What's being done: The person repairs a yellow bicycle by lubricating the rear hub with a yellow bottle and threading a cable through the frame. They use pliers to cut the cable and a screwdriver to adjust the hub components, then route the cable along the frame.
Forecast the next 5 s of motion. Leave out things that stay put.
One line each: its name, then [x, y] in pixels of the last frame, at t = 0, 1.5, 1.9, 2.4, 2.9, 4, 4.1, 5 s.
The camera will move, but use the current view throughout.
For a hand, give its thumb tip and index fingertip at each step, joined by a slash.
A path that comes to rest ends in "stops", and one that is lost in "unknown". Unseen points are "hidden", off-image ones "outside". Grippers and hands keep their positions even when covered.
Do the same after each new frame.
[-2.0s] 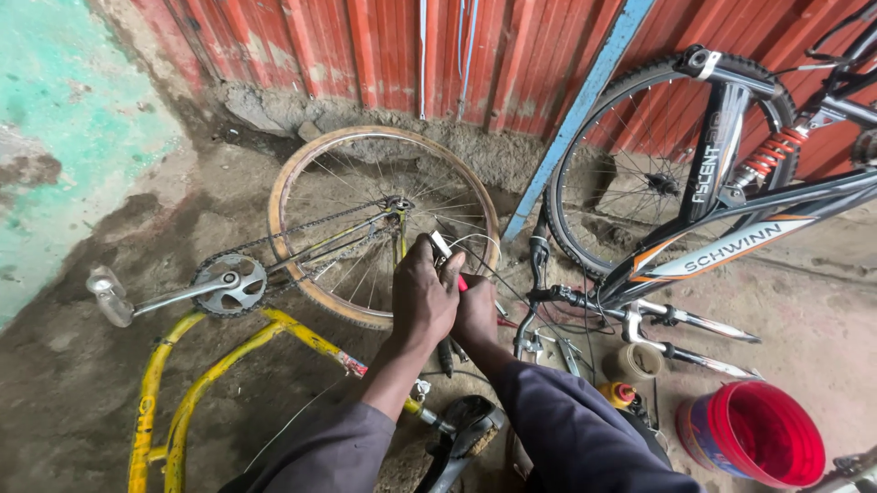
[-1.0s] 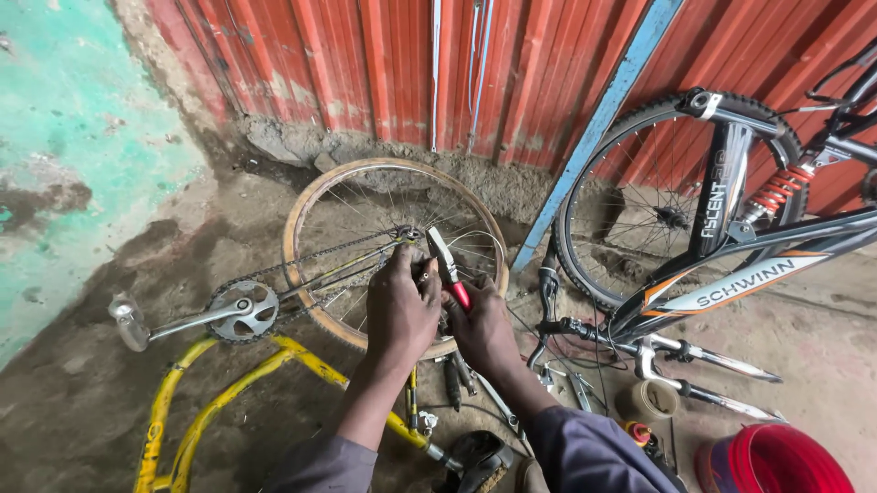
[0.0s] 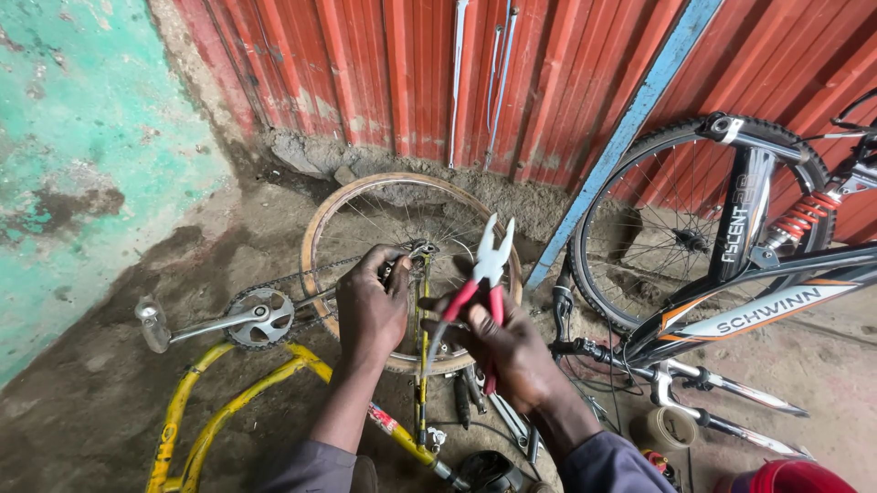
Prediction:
red-handled pliers: [486, 274] [506, 268] [533, 258] [576, 254] [712, 257] [466, 390] stops
brake cable with bare inner wire: [415, 251] [441, 279] [454, 277] [457, 277] [452, 279] [454, 310] [455, 310] [435, 275]
left hand: [402, 265]/[402, 267] [424, 294]/[427, 290] [432, 284]/[433, 280] [434, 279]/[436, 282] [438, 274]/[434, 285] [441, 306]/[438, 303] [443, 308]/[438, 304] [437, 276]/[424, 271]
right hand: [469, 310]/[455, 286] [461, 287]/[479, 273] [485, 272]/[499, 266] [553, 275]/[562, 266] [680, 282]/[688, 280] [464, 309]/[468, 312] [461, 306]/[467, 313] [424, 307]/[417, 281]

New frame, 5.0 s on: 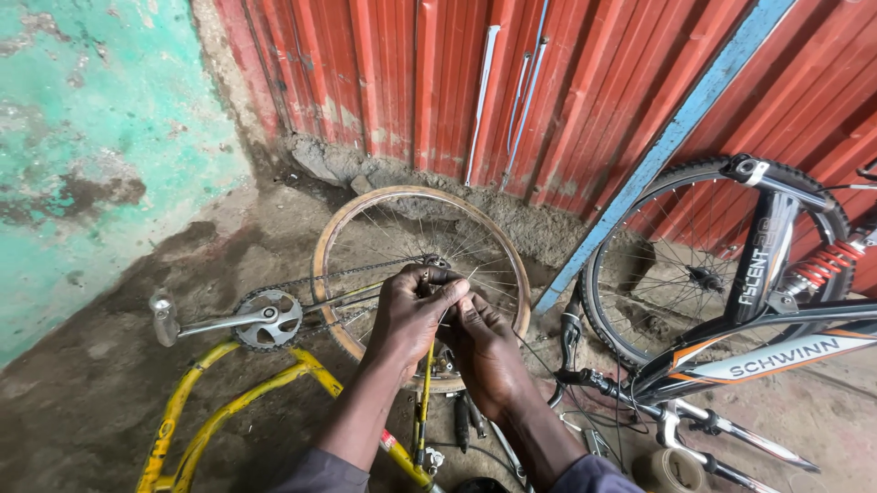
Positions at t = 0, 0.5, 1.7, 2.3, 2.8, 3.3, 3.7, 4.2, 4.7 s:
brake cable with bare inner wire: [465, 290] [468, 279] [451, 275] [451, 278] [459, 279] [460, 283] [464, 287] [456, 299] [458, 283]
short black cable housing: hidden [358, 288] [298, 293] [301, 286] [300, 275] [330, 283] [349, 296] [324, 286] [314, 281]
left hand: [468, 292]/[454, 286] [331, 230]/[360, 210] [390, 274]/[418, 261] [394, 278]/[427, 262] [410, 282]/[436, 266] [447, 285]/[461, 279] [452, 289]/[462, 287] [421, 304]/[438, 292] [415, 287]/[422, 285]
right hand: [452, 322]/[445, 295] [471, 280]/[468, 276] [468, 283]/[463, 283] [469, 284]/[465, 284] [474, 288]/[470, 286] [464, 295]/[467, 287] [473, 292]/[467, 304] [471, 306]/[471, 304] [475, 297]/[475, 296]

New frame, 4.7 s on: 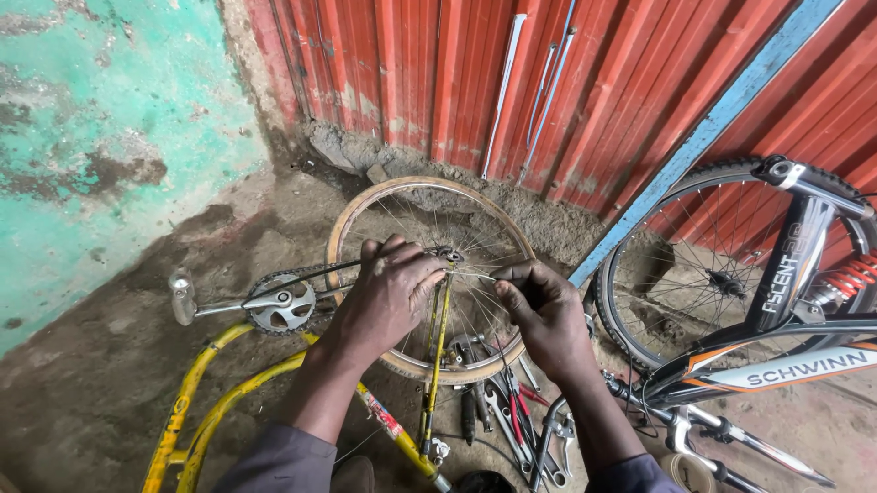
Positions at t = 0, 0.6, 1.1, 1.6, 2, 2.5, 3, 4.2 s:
brake cable with bare inner wire: [480, 275] [479, 279] [473, 284] [473, 287] [473, 282] [469, 289] [477, 278] [483, 282]
short black cable housing: [336, 267] [342, 266] [343, 270] [358, 269] [340, 265] [354, 272] [342, 261] [358, 261]
left hand: [435, 277]/[442, 276] [442, 280]/[450, 280] [437, 284]/[451, 279] [447, 293]/[457, 286] [430, 285]/[445, 277] [439, 291]/[453, 286] [430, 285]/[445, 275] [444, 288]/[461, 280]
right hand: [497, 290]/[496, 290] [503, 287]/[499, 292] [490, 296]/[489, 298] [486, 296]/[489, 299] [484, 297]/[489, 295] [474, 296]/[478, 297] [492, 295]/[495, 297] [493, 294]/[499, 298]

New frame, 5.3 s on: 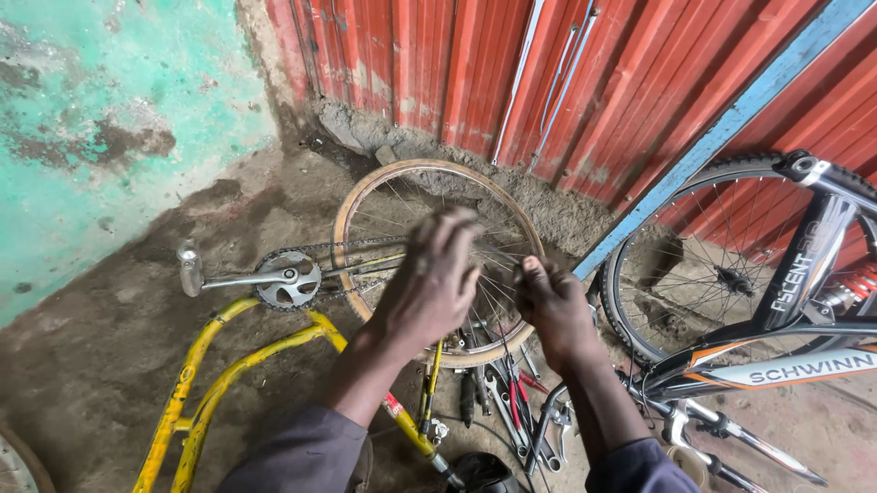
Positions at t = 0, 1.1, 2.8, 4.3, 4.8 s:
brake cable with bare inner wire: [521, 260] [448, 160] [77, 377] [181, 490] outside
left hand: [464, 260]/[474, 239] [408, 225]/[408, 232] [57, 458]/[98, 479] outside outside
right hand: [530, 261]/[515, 280] [506, 297]/[503, 282] unknown

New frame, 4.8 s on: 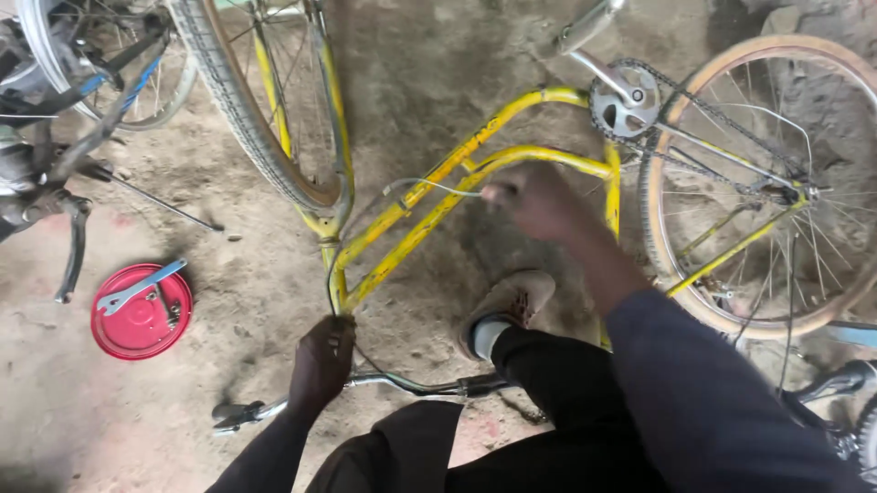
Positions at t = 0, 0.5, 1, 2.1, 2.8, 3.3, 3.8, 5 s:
brake cable with bare inner wire: [384, 192] [363, 251] [368, 280] [373, 278] [365, 282] [364, 286] [377, 263] [471, 164]
left hand: [349, 335]/[346, 329] [356, 281]/[346, 260] [342, 303]/[341, 297] [347, 303]/[339, 300] [297, 334]/[310, 354] [299, 335]/[323, 351] unknown
right hand: [491, 200]/[492, 199] [434, 235]/[439, 249] [425, 242]/[434, 253] [427, 238]/[432, 239] [428, 243]/[432, 242] [430, 248]/[432, 247] [485, 220]/[495, 204] [621, 131]/[636, 112]

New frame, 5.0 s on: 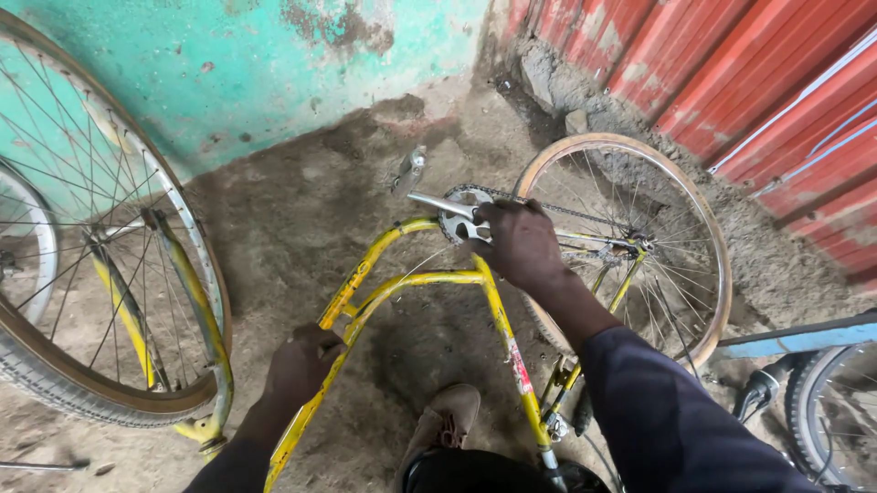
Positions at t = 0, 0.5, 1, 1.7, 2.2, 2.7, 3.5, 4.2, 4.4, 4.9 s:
brake cable with bare inner wire: [377, 294] [396, 285] [471, 273] [510, 262] stops
short black cable housing: hidden hidden hidden [607, 431] [626, 388] [606, 339] [665, 364] [629, 351] [690, 381] [620, 364]
left hand: [342, 349]/[339, 345] [348, 324]/[343, 320] [430, 301]/[417, 283] [592, 400]/[590, 385] [619, 332]/[613, 354] [566, 293]/[569, 301] [540, 280]/[543, 294] [616, 308]/[622, 322] [687, 373]/[688, 351] [619, 381]/[621, 379]
right hand: [479, 246]/[484, 227] [562, 284]/[558, 269] [695, 342]/[692, 332] [630, 446]/[628, 450] [660, 429]/[637, 430] [677, 423]/[682, 405] outside/[772, 455] outside outside outside

